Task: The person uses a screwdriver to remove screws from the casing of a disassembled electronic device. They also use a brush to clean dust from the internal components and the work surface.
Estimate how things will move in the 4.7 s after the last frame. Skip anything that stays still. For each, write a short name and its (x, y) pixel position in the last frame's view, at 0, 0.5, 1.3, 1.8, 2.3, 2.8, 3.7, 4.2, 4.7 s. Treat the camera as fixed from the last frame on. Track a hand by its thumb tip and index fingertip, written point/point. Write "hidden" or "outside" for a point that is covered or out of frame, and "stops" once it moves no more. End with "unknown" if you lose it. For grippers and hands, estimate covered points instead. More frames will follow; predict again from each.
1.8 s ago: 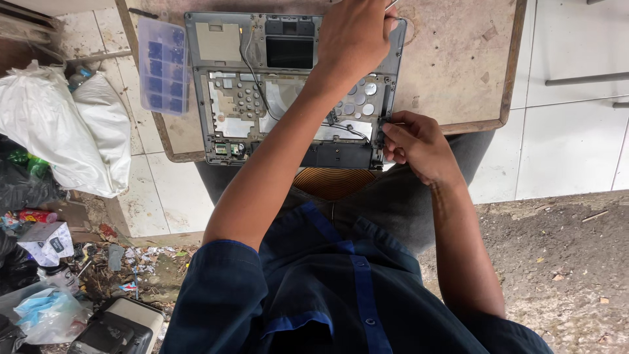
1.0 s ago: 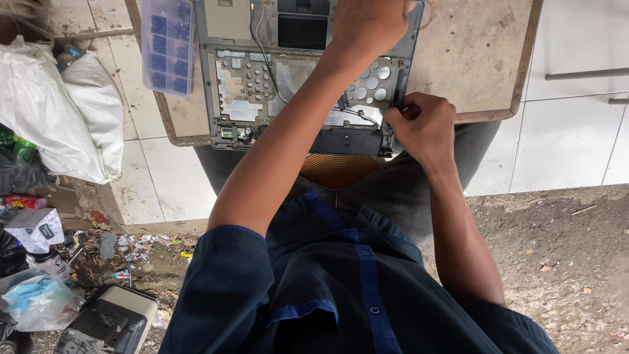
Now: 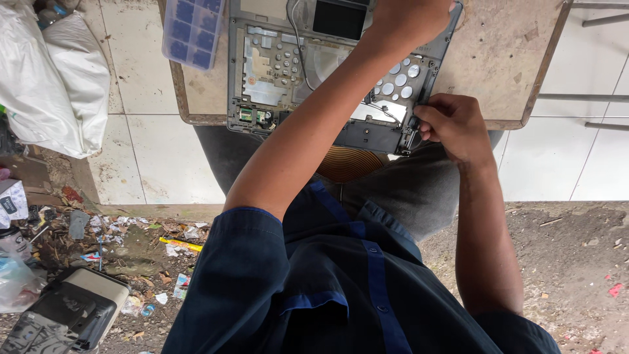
small black connector piece: (414, 123) (413, 122) (417, 111) (419, 118) (414, 117) (416, 111) (420, 129) (463, 118) (486, 116)
left hand: (435, 3)/(434, 12) (434, 4)/(435, 11) (432, 2)/(435, 11) (427, 4)/(432, 10) (422, 7)/(429, 5) (422, 7)/(426, 10) (423, 1)/(429, 1) unknown
right hand: (418, 108)/(424, 121) (414, 114)/(426, 127) (419, 115)/(428, 105) (423, 117)/(427, 115) (415, 116)/(422, 117) (420, 98)/(434, 115) (431, 126)/(422, 101) (462, 127)/(461, 122) (472, 134)/(475, 130)

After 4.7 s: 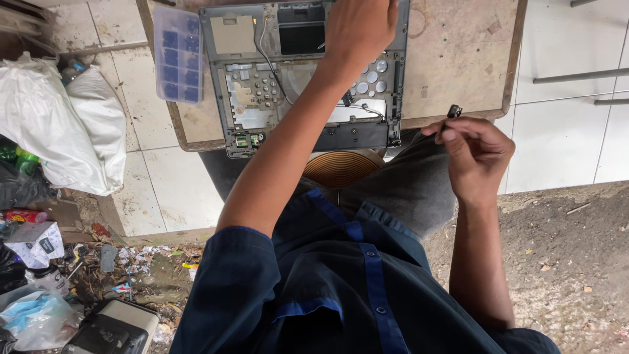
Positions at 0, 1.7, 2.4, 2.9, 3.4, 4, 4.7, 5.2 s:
yellow-handled screwdriver: hidden (341, 95) (300, 84) (297, 82) (309, 84) (367, 77) stops
wooden-handled brush: hidden hidden hidden hidden hidden (442, 128) (445, 74) (451, 58)
small black connector piece: (454, 112) (381, 118) (333, 99) (326, 97) (333, 99) (369, 99) stops
left hand: (389, 4)/outside (371, 118)/(373, 107) (331, 104)/(332, 99) (327, 101)/(326, 93) (331, 103)/(334, 96) (371, 103)/(369, 95) stops
right hand: (444, 130)/(446, 126) (383, 129)/(390, 117) (414, 11)/(404, 9) unknown

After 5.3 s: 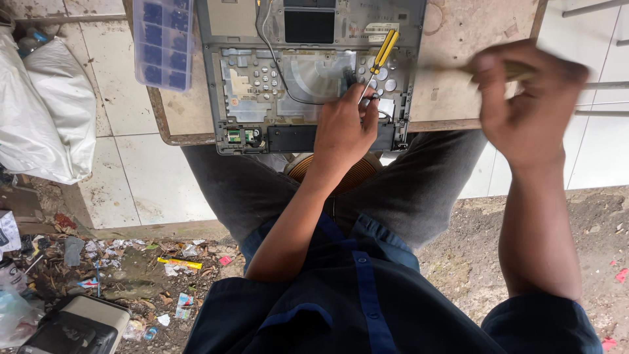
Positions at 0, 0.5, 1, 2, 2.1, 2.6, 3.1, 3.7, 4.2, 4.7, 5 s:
yellow-handled screwdriver: (374, 72) (373, 76) (374, 75) (372, 77) (371, 77) (373, 75) (371, 75) (372, 81) (334, 79) (338, 80) (360, 87)
wooden-handled brush: (474, 68) (473, 74) (454, 85) (473, 48) (477, 65) (474, 67) (469, 88) hidden hidden outside outside
small black connector piece: (374, 97) (373, 99) (372, 99) (373, 100) (372, 99) (373, 99) (373, 99) (374, 100) (354, 97) (356, 99) (384, 108)
left hand: (376, 104)/(374, 95) (375, 103)/(372, 96) (375, 103)/(372, 96) (375, 104)/(373, 96) (375, 105)/(372, 95) (376, 104)/(373, 97) (376, 103)/(372, 95) (376, 106)/(378, 96) (355, 107)/(356, 97) (359, 107)/(357, 96) (383, 116)/(381, 108)
right hand: (477, 60)/(478, 65) (472, 54)/(466, 71) (470, 33)/(465, 61) (487, 34)/(476, 49) (496, 33)/(484, 49) (496, 48)/(483, 54) (481, 55)/(469, 66) unknown

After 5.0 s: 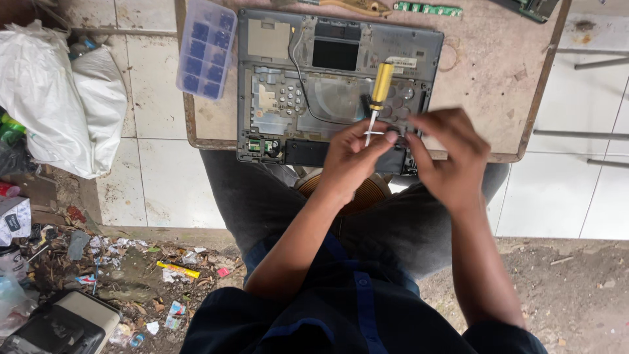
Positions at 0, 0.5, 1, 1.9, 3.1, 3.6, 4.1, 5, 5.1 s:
yellow-handled screwdriver: (374, 110) (440, 159) (436, 92) (434, 90) (438, 57) (441, 55) (431, 77) (440, 70) (440, 69)
small black connector piece: (395, 131) (457, 180) (428, 134) (414, 136) hidden hidden hidden hidden hidden
narrow black plastic strip: (367, 104) (367, 104) hidden hidden (369, 112) (387, 109) (436, 107) (420, 105) (419, 104)
left hand: (394, 138)/(392, 130) (447, 179)/(450, 182) (415, 83)/(419, 75) (415, 85)/(416, 76) (410, 63)/(413, 58) (413, 57)/(414, 57) (412, 69)/(416, 70) (416, 71)/(422, 68) (416, 73)/(420, 70)
right hand: (410, 125)/(407, 114) (458, 187)/(465, 181) (426, 130)/(436, 125) (416, 129)/(422, 127) (363, 115)/(373, 105) (386, 120)/(383, 104) (443, 110)/(442, 93) (426, 106)/(425, 103) (427, 106)/(425, 103)

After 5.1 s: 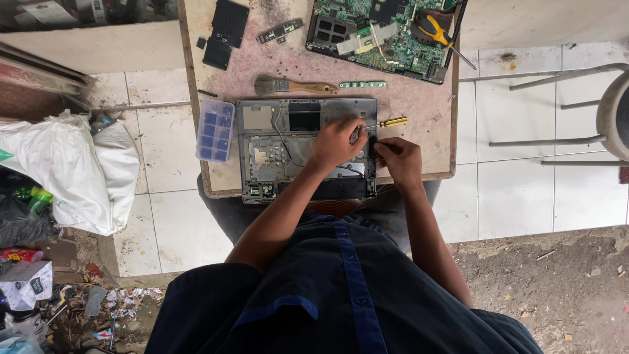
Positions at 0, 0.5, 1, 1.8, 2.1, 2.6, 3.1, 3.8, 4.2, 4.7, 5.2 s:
yellow-handled screwdriver: (378, 125) (379, 126) (379, 125) (473, 161) (458, 175) (454, 182) (449, 181) (425, 182) (422, 182) stops
left hand: (363, 129)/(366, 126) (363, 128)/(366, 126) (372, 139)/(375, 121) (410, 128)/(418, 121) (407, 129)/(411, 122) (408, 137)/(402, 136) (389, 116)/(387, 108) (365, 131)/(363, 116) stops
right hand: (378, 147)/(377, 145) (375, 146)/(378, 145) (374, 146)/(378, 146) (488, 167)/(469, 166) (474, 179)/(458, 184) (467, 180)/(452, 187) (463, 180)/(450, 186) (429, 187)/(431, 191) (424, 187)/(427, 193) stops

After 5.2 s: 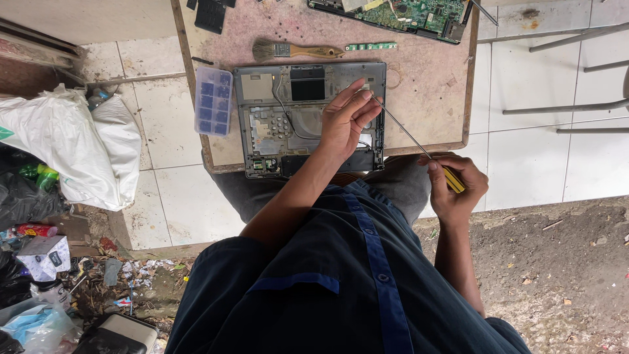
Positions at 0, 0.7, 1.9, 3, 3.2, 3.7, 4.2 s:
yellow-handled screwdriver: (428, 154) (430, 148) (433, 140) (428, 146) (428, 147) (431, 151) (430, 153)
left hand: (367, 96)/(364, 81) (373, 94)/(373, 79) (369, 112)/(375, 109) (371, 115)/(375, 113) (372, 115)/(375, 113) (382, 115)/(381, 106) (378, 114)/(379, 112)
right hand: (430, 160)/(432, 165) (429, 154)/(434, 157) (436, 142)/(437, 149) (430, 148)/(432, 155) (429, 150)/(431, 156) (433, 153)/(434, 159) (432, 156)/(434, 162)

